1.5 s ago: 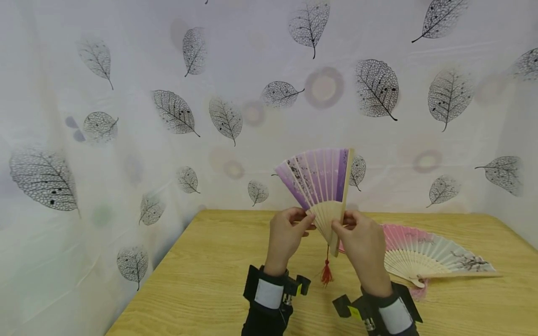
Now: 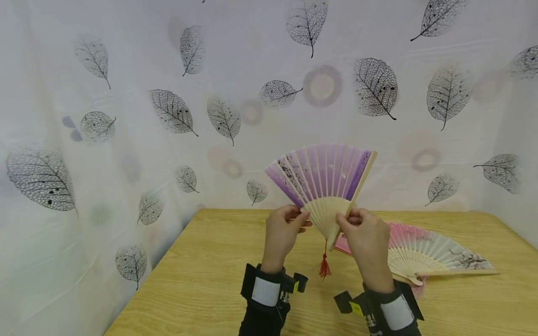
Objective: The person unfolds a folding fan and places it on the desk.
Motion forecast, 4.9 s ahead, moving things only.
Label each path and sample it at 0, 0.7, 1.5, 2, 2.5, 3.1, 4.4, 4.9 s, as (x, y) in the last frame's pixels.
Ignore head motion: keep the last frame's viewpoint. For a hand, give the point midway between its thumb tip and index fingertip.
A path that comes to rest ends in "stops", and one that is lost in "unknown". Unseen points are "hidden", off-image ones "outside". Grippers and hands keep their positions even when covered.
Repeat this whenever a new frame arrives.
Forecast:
left hand: (309, 211) (307, 211) (305, 211) (304, 210) (303, 210) (301, 208) (296, 205) (294, 204)

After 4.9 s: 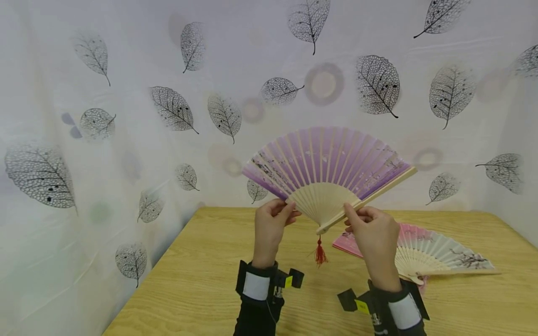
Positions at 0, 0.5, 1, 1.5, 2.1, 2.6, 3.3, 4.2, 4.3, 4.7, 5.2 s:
purple folding fan with red tassel: (324, 173) (324, 171) (324, 170) (323, 168) (324, 166) (324, 165) (325, 163) (321, 159) (321, 159) (319, 156) (317, 155)
left hand: (295, 203) (294, 202) (293, 202) (291, 201) (289, 200) (289, 199) (288, 198) (280, 196) (280, 196) (278, 195) (276, 195)

